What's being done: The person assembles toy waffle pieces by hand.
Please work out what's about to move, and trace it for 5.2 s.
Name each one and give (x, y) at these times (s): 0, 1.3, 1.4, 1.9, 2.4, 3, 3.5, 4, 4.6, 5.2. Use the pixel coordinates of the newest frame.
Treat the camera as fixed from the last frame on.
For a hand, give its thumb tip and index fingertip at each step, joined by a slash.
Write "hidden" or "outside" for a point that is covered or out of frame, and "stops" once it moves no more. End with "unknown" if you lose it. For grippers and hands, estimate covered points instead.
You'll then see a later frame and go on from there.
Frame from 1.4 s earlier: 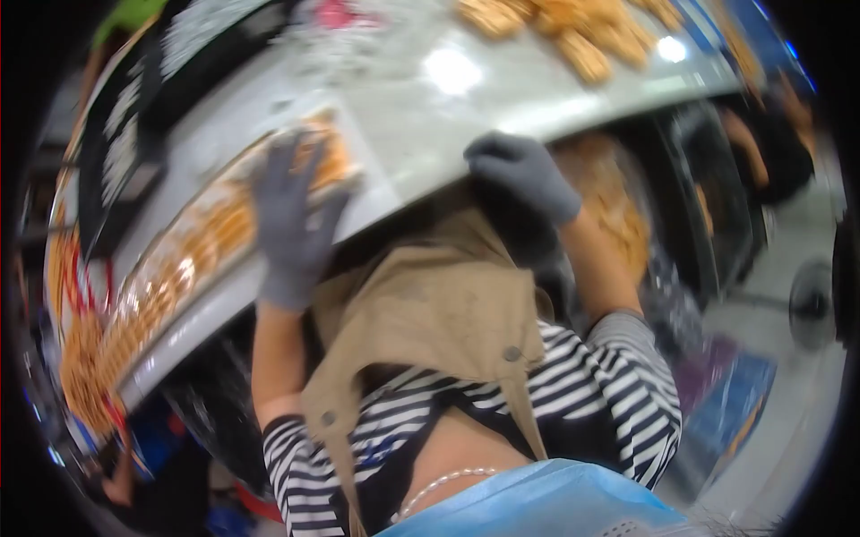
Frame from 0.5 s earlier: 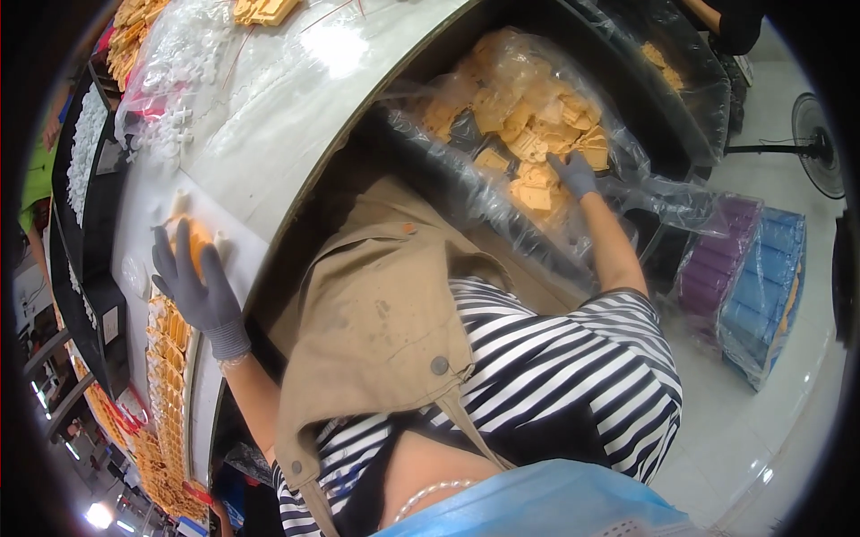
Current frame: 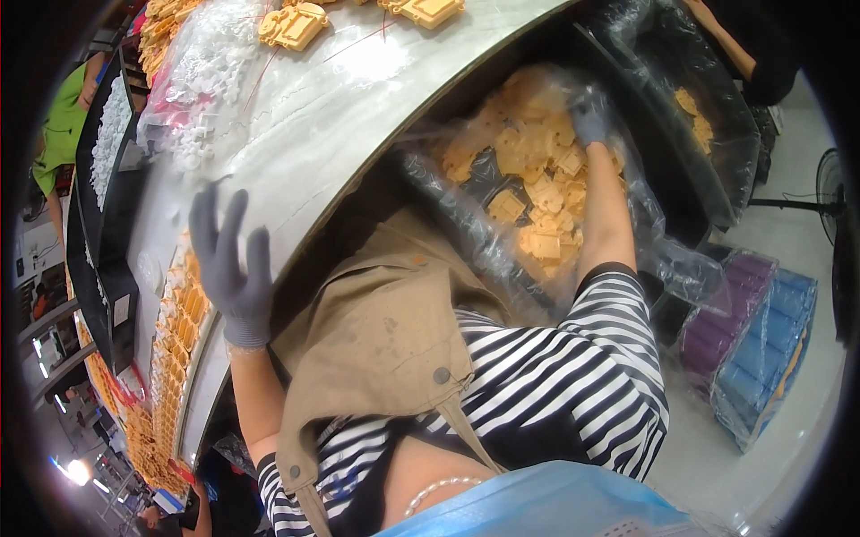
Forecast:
bunch of orange plastic shells: hidden hidden hidden hidden hidden hidden (517, 152) (500, 149) (623, 158) (257, 134)
left hand: (252, 228)/(242, 192) (275, 237)/(267, 207) (277, 241)/(269, 211) (282, 234)/(276, 207) (285, 227)/(278, 200) (281, 237)/(270, 213) (285, 246)/(276, 223) (284, 245)/(279, 219) (304, 241)/(292, 209) (305, 172)/(225, 143)
right hand: (564, 97)/(582, 89) (506, 164)/(528, 126) (522, 148)/(545, 117) (515, 148)/(527, 123) (505, 136)/(507, 134) (502, 129)/(498, 135) (515, 155)/(504, 143) (528, 141)/(503, 141) (655, 172)/(633, 145) (241, 137)/(245, 92)

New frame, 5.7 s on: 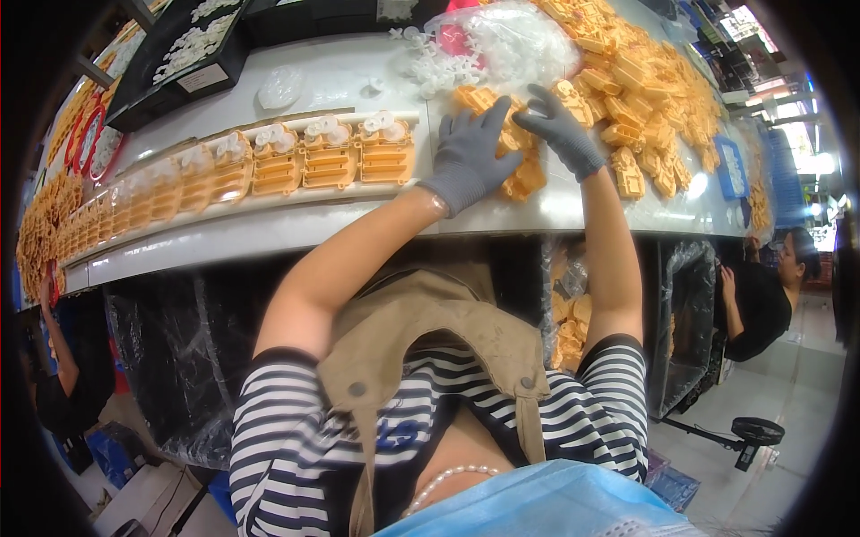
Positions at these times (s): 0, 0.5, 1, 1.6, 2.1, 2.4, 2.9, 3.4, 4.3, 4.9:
bunch of orange plastic shells: (508, 141) (483, 126) stops
orange toy cover shell: hidden (515, 76) (409, 165) (392, 146) (394, 140) (399, 148) (400, 143) (435, 184) (445, 187) (585, 41)
orange toy shell with white gears: (386, 150) (386, 150) (386, 150) (386, 150) (392, 158) (396, 165) (401, 159) (437, 193) (444, 196) (584, 46)
orange toy shell with white gears: (328, 153) (328, 153) (328, 153) (328, 153) (328, 153) (328, 153) (328, 153) (328, 153) (328, 153) (347, 152)
left hand: (517, 157)/(505, 98) (508, 111)/(487, 59) (380, 207)/(397, 165) (358, 187)/(363, 152) (394, 180)/(376, 129) (396, 188)/(386, 141) (387, 162)/(359, 112) (443, 218)/(437, 154) (434, 196)/(443, 161) (426, 180)/(400, 110)
right hand: (518, 112)/(529, 90) (524, 87)/(535, 52) (425, 160)/(434, 122) (420, 143)/(435, 134) (411, 139)/(425, 125) (406, 150)/(427, 129) (403, 161)/(416, 115) (475, 140)/(453, 151) (441, 218)/(472, 169) (599, 41)/(599, 54)

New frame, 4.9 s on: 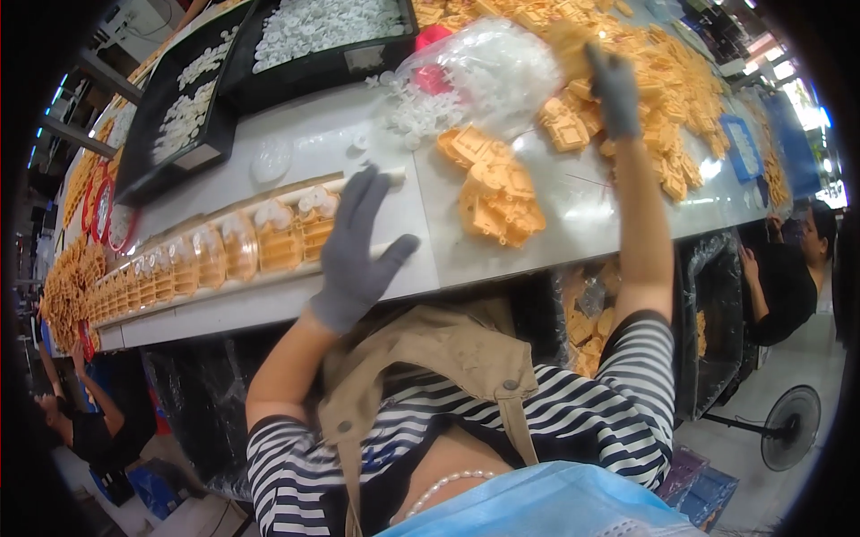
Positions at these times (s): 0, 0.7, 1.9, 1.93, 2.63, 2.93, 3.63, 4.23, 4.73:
orange toy cover shell: hidden (503, 203) (376, 203) (374, 204) (400, 263) (386, 244) (423, 269) (523, 241) (627, 169)
orange toy shell with white gears: (345, 211) (366, 209) (373, 217) (371, 217) (397, 272) (387, 253) (422, 277) (521, 248) (626, 174)
orange toy shell with white gears: (317, 222) (317, 222) (317, 222) (317, 222) (317, 222) (317, 222) (317, 222) (317, 222) (285, 217)
left hand: (416, 241)/(380, 175) (406, 259)/(378, 206) (364, 191)/(368, 181) (362, 191)/(370, 179) (421, 285)/(401, 227) (390, 266)/(368, 209) (416, 283)/(418, 255) (460, 287)/(454, 230) (336, 261)/(303, 228)
right hand: (586, 48)/(589, 61) (516, 195)/(502, 146) (390, 208)/(403, 211) (386, 211)/(398, 211) (413, 215)/(415, 223) (456, 226)/(442, 182) (427, 288)/(438, 244) (535, 245)/(546, 225) (603, 178)/(621, 161)

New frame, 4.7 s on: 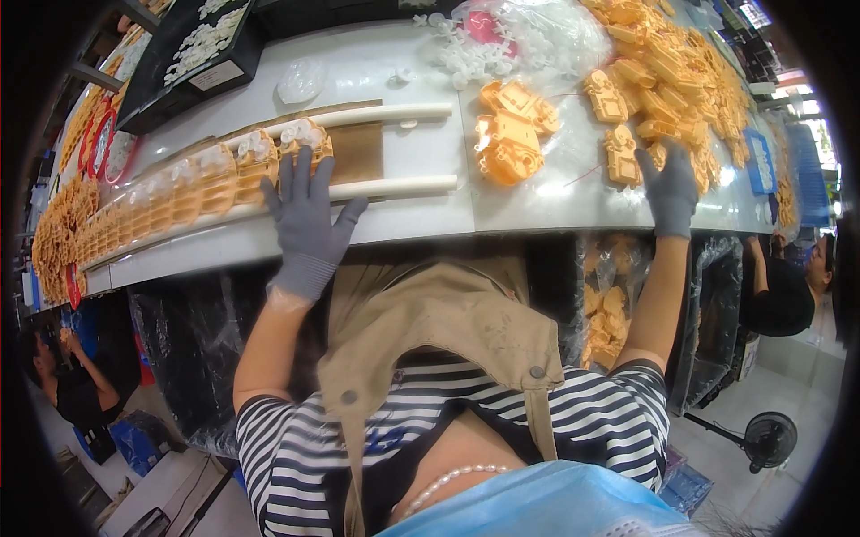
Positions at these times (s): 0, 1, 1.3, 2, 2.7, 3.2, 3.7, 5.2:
orange toy cover shell: (508, 148) (476, 104) (349, 149) (365, 160) (430, 204) (433, 208) (434, 210) (443, 202)
orange toy shell with white gears: (306, 148) (342, 152) (346, 160) (364, 172) (431, 211) (433, 216) (433, 219) (442, 211)
left hand: (363, 197)/(329, 158) (319, 147)/(317, 123) (314, 135)/(325, 128) (360, 173)/(349, 131) (446, 227)/(428, 168) (450, 240)/(427, 164) (468, 254)/(435, 183) (440, 248)/(421, 138)
right hand: (639, 154)/(658, 142) (504, 107)/(505, 77) (371, 136)/(381, 121) (414, 166)/(425, 141) (465, 138)/(454, 167) (534, 133)/(480, 152) (558, 148)/(486, 152) (448, 240)/(460, 172)

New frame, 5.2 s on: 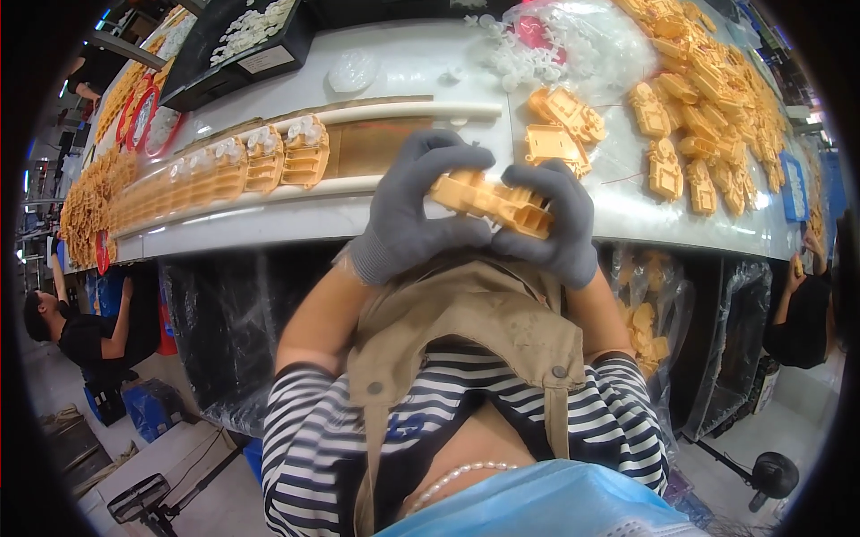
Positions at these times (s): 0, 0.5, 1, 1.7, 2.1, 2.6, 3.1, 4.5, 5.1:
orange toy cover shell: (490, 201) (582, 182) (574, 178) (585, 188) (599, 201) (634, 218) (663, 218) (692, 240) (690, 241)
orange toy shell with white gears: (489, 209) (575, 185) (567, 181) (580, 192) (593, 204) (629, 219) (658, 220) (688, 241) (688, 245)
thin red stick: hidden (541, 204) (529, 164) (470, 142) (525, 132) (607, 115) (657, 119) hidden hidden
left hand: (484, 246)/(472, 138) (489, 166)/(525, 151) (513, 187)/(506, 121) (539, 199)/(569, 174) (565, 212)/(592, 193) (634, 199)/(649, 193) (673, 207)/(680, 201) (718, 214)/(720, 210) (692, 172)/(713, 160)
right hand: (492, 239)/(508, 173) (537, 189)/(523, 169) (550, 172)/(532, 186) (487, 224)/(487, 180) (510, 218)/(521, 173) (610, 198)/(598, 211) (642, 208)/(627, 212) (682, 226)/(672, 234) (674, 228)/(663, 227)

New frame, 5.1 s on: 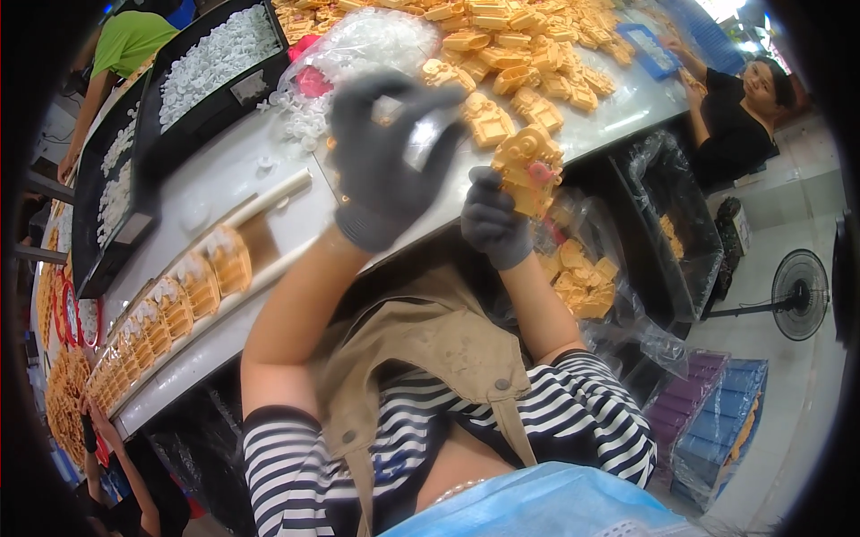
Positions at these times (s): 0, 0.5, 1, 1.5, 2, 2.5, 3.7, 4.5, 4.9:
orange toy cover shell: (528, 170) (510, 153) (448, 193) (433, 213) (461, 132) (451, 138) stops
orange toy shell with white gears: (528, 176) (510, 159) (449, 200) (433, 220) (462, 138) (452, 142) stops
orange toy cover shell: (362, 177) (362, 177) (362, 177) (362, 177) (372, 179) (370, 186) (275, 223) (280, 272) (293, 274)
orange toy shell with white gears: (227, 259) (227, 259) (227, 259) (227, 259) (227, 259) (227, 259) (264, 243) (255, 298) (266, 306)
left hand: (449, 121)/(452, 97) (516, 176)/(508, 141) (444, 211)/(443, 161) (430, 228)/(428, 189) (370, 215)/(356, 179) (370, 226)/(349, 186) (248, 220)/(259, 206) (278, 274)/(262, 231) (310, 295)/(267, 245)
right hand: (507, 170)/(494, 177) (492, 146)/(473, 138) (460, 211)/(474, 176) (443, 220)/(458, 189) (479, 132)/(497, 130) (407, 176)/(379, 165) (286, 209)/(290, 187) (300, 294)/(299, 214) (314, 264)/(311, 239)

